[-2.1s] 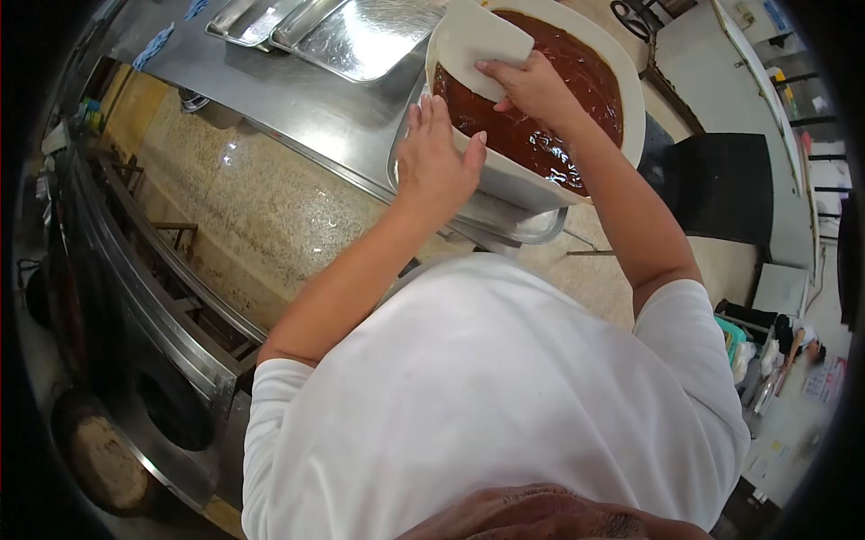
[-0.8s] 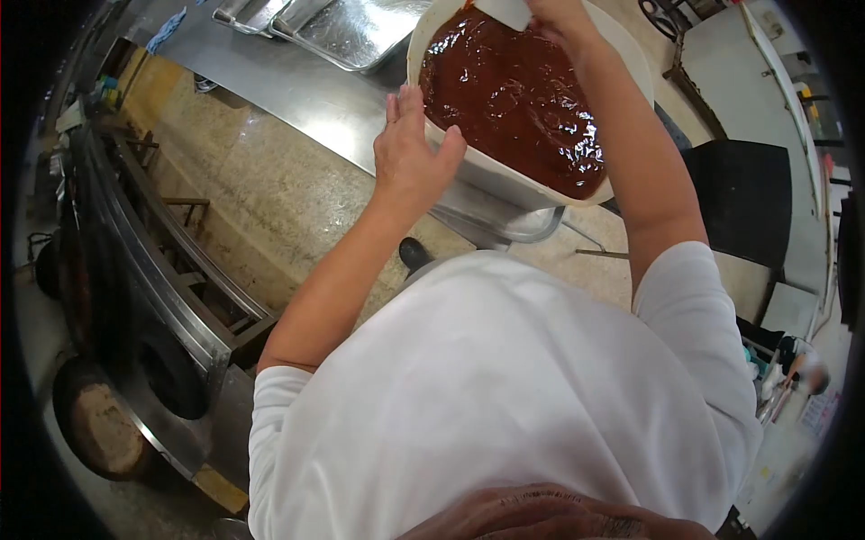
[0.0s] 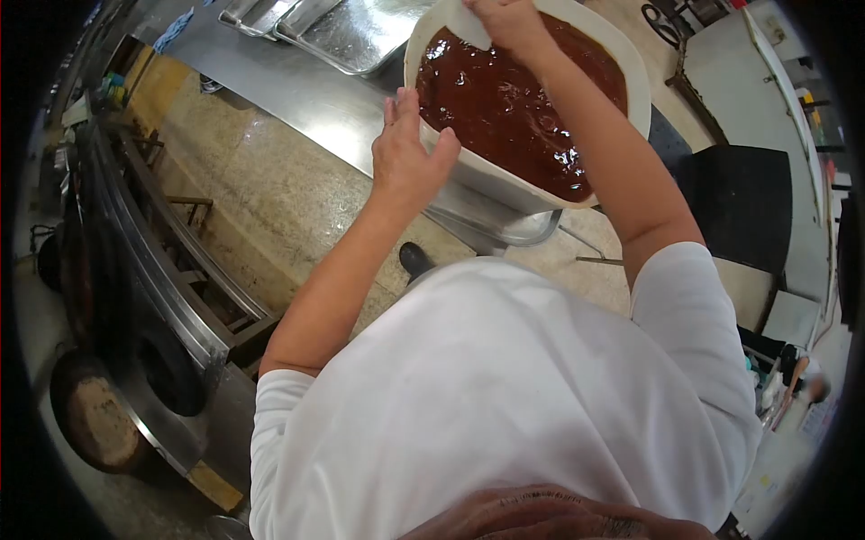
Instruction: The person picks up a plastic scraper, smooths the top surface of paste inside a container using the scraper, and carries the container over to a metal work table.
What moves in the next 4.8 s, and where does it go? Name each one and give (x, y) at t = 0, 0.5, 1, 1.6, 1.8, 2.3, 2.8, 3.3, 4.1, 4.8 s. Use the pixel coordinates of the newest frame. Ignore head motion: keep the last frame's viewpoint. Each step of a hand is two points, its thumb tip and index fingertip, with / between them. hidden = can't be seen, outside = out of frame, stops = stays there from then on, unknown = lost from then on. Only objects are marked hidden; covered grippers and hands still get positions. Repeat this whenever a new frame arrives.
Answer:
white plastic scraper: (469, 22) (521, 14) hidden hidden hidden hidden hidden hidden (473, 125) (519, 151)
white container of red-brown paste: (522, 103) (522, 107) (522, 108) (521, 107) (521, 107) (520, 106) (519, 108) (519, 108) (529, 111) (541, 128)
right hand: outside/(476, 5) outside (538, 10)/(529, 6) (537, 0)/outside outside outside (531, 6)/outside outside (512, 129)/(494, 126) (557, 154)/(546, 152)

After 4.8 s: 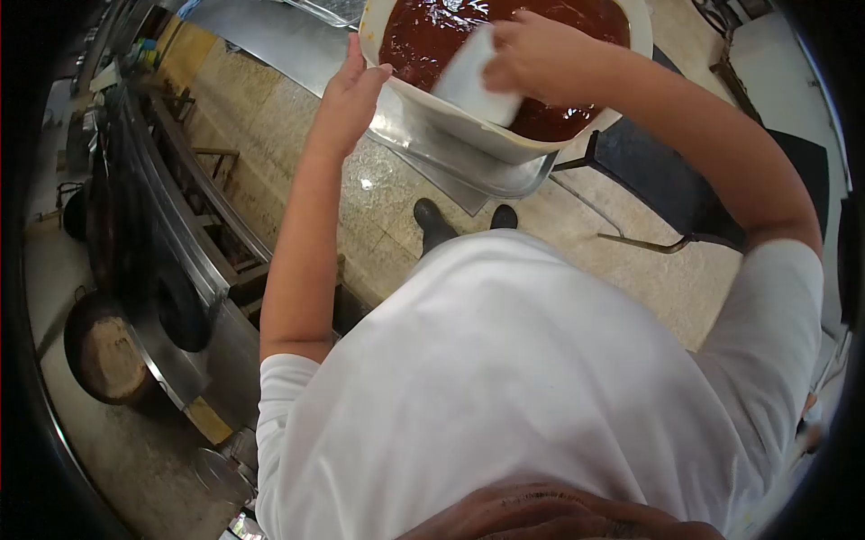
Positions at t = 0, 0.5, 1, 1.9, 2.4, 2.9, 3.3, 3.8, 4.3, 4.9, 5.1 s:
white plastic scraper: (477, 78) (578, 25) hidden hidden outside stops
white container of red-brown paste: (503, 54) (497, 42) (500, 35) (513, 31) (508, 50) (513, 48) (527, 58) (531, 59) (574, 62) stops
shallow metal tray: (462, 148) (462, 148) (428, 107) (435, 115) (446, 125) (476, 146) (485, 158) (501, 164) (564, 178) (584, 195) (588, 197)
left hand: (384, 61)/(358, 37) (367, 37)/(340, 28) (367, 104)/(356, 101) (372, 104)/(366, 107) (372, 109)/(371, 107) (382, 133)/(382, 136) (408, 119)/(408, 124) (434, 91)/(431, 83) (484, 115)/(481, 130) outside outside
right hand: (526, 84)/(515, 82) (608, 10)/(603, 0) outside (299, 18)/(311, 18) (548, 190)/(547, 202) (563, 153)/(557, 152) (599, 152)/(596, 154) (607, 149)/(600, 154) (652, 157)/(637, 150) (680, 140)/(666, 141) (677, 141)/(664, 142)

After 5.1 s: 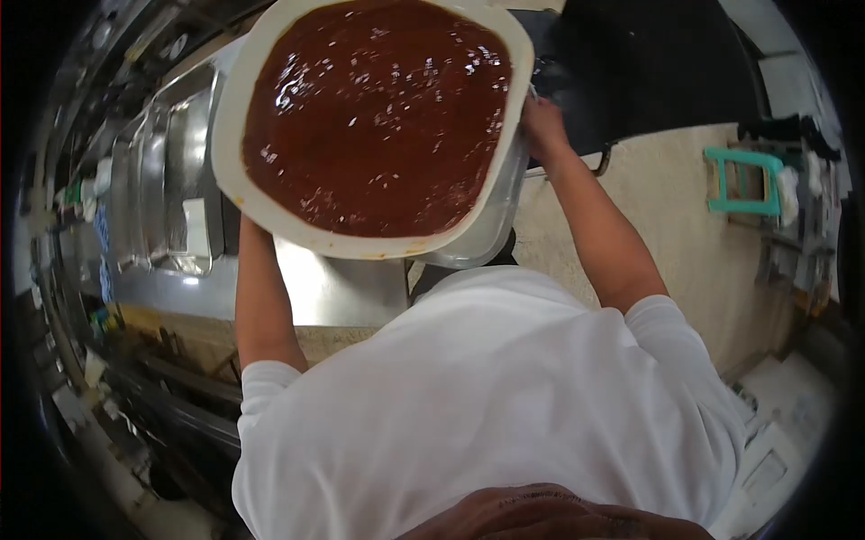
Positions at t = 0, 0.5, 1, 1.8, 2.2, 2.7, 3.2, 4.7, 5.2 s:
white container of red-brown paste: (376, 119) (403, 118) (460, 126) (522, 120) (516, 114) (520, 102) (524, 110) (535, 80) (543, 75)
shallow metal tray: (484, 227) (497, 240) (473, 230) (436, 215) (476, 236) (532, 204) (535, 209) (528, 171) (527, 168)
black chair: (615, 74) (615, 74) (615, 74) (615, 74) (615, 74) (615, 74) (684, 130) (683, 102) (683, 102)
left hand: (250, 150)/(262, 148) (267, 124)/(278, 126) (322, 74)/(326, 79) (431, 9)/(425, 12) outside/(424, 7) (432, 143)/(436, 155) (459, 130)/(464, 124) (451, 88)/(451, 78) (435, 133)/(440, 139)
right hand: (521, 88)/(513, 96) (546, 117)/(534, 124) (578, 170)/(566, 168) (596, 193)/(583, 188) (596, 190)/(577, 182) (684, 126)/(674, 120) (689, 134)/(681, 129) (601, 162)/(584, 181) (597, 164)/(584, 186)

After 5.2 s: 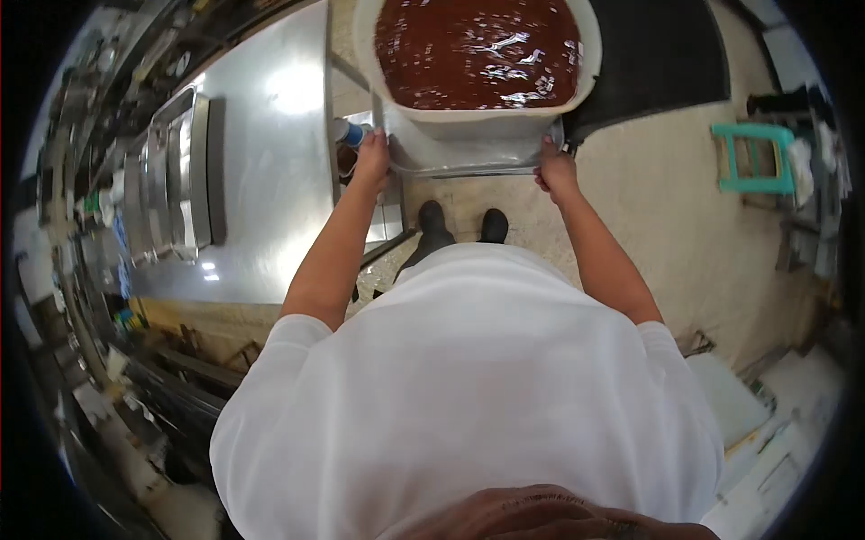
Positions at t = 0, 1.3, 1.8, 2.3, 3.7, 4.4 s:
white plastic scraper: (189, 229) (189, 229) (189, 229) (189, 229) (189, 229) (157, 247)
shallow metal tray: (470, 146) (419, 109) (431, 125) stops
left hand: (375, 123)/(387, 128) (391, 129)/(376, 128) (367, 207)/(373, 209) (321, 278)/(337, 277) (190, 304)/(201, 299) (174, 247)/(188, 248)
right hand: (546, 133)/(537, 158) (492, 126)/(506, 140) (439, 216)/(451, 191) (478, 253)/(492, 228) (183, 215)/(183, 203) (150, 227)/(155, 214)

